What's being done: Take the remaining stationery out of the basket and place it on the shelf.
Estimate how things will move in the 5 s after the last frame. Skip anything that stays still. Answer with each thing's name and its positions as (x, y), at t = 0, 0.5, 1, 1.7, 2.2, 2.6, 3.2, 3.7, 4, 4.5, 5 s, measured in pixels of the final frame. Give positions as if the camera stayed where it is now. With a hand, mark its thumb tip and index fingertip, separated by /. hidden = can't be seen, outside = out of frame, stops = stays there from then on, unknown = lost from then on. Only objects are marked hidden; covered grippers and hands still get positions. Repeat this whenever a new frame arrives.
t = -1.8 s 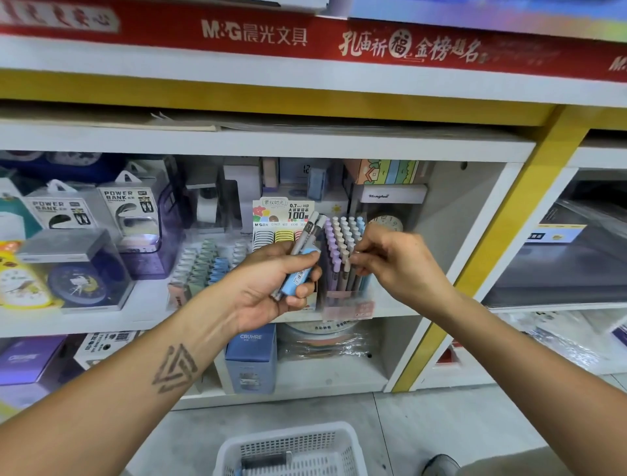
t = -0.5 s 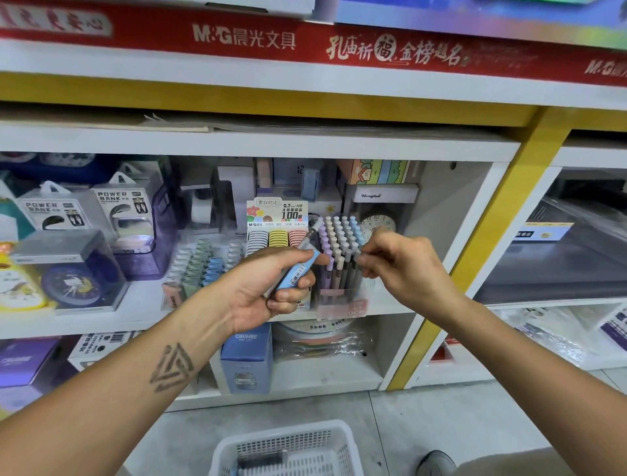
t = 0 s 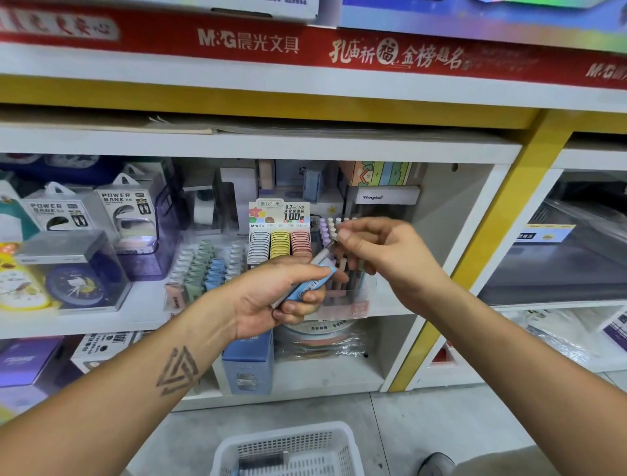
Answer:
grey mechanical pencil with white cap: (315, 261) (357, 256) (349, 276) hidden hidden hidden hidden hidden hidden hidden hidden
light blue eraser: (312, 282) (291, 279) (291, 278) (243, 235) (218, 255) (216, 265) hidden hidden hidden hidden hidden
lavender pencil lead case: (264, 459) (264, 459) (264, 459) (264, 459) (264, 459) (264, 459) (264, 459) (264, 459) (264, 459) outside (295, 466)
left hand: (331, 274)/(343, 285) (297, 275)/(310, 275) (293, 283)/(302, 269) (197, 258)/(201, 242) (199, 314)/(211, 265) (201, 314)/(216, 265) (207, 357)/(221, 351) outside outside outside outside
right hand: (343, 236)/(339, 232) (370, 222)/(365, 213) (352, 258)/(353, 251) (261, 222)/(251, 215) (220, 234)/(217, 231) (218, 249)/(213, 247) (244, 334)/(228, 335) (298, 468)/(289, 454) (284, 472)/(272, 450) outside/(280, 470) (295, 475)/(302, 475)

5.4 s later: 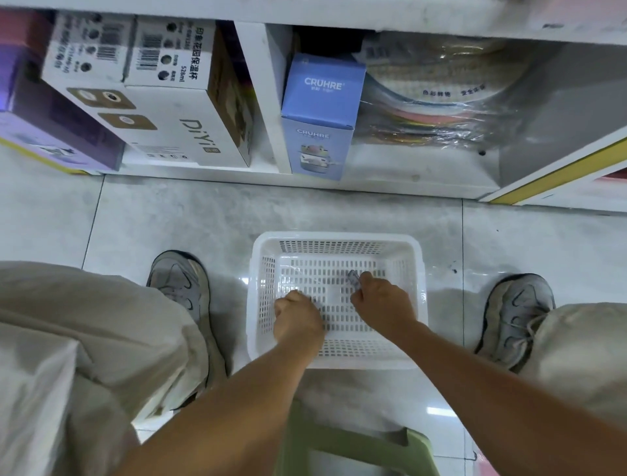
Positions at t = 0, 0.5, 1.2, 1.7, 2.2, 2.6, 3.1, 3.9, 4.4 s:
lavender pencil lead case: (355, 281) (356, 281) (535, 56) hidden hidden hidden hidden hidden hidden
white eraser: hidden (322, 287) outside hidden hidden hidden hidden outside hidden
left hand: (306, 315)/(294, 302) (323, 281)/(319, 284) outside unknown
right hand: (357, 289)/(364, 287) (362, 282)/(362, 281) outside unknown

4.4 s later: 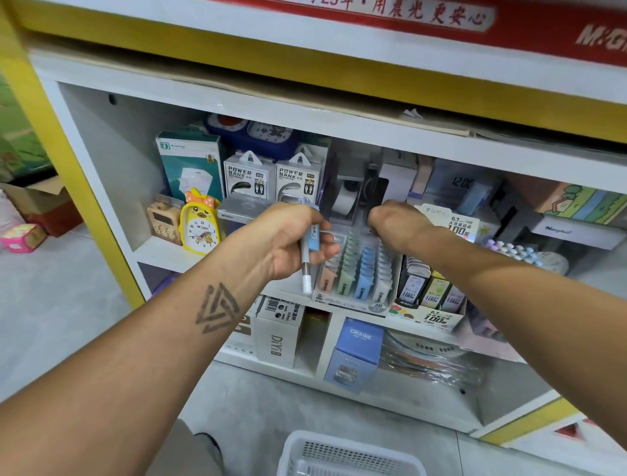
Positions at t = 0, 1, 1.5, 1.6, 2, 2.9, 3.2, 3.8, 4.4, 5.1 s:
light blue eraser: (313, 237) (429, 256) (383, 230) (377, 214) (367, 226) hidden hidden hidden hidden hidden
pale blue-white mechanical pencil: (306, 255) (380, 277) (325, 259) (305, 259) (304, 257) (336, 258) (378, 248) (575, 290) (557, 326) hidden
left hand: (321, 226)/(330, 229) (415, 276)/(418, 272) (360, 255)/(354, 244) (327, 234)/(327, 233) (313, 236)/(323, 237) (342, 237)/(335, 232) (369, 235)/(360, 228) (518, 301)/(519, 276) (542, 328)/(563, 283) (504, 284)/(490, 242)
right hand: (394, 231)/(384, 233) (451, 245)/(445, 240) (405, 226)/(402, 215) (392, 206)/(389, 195) (381, 214)/(373, 214) (369, 233)/(362, 230) (404, 266)/(402, 264) (626, 254)/outside (567, 314)/(576, 315) (524, 292)/(531, 254)

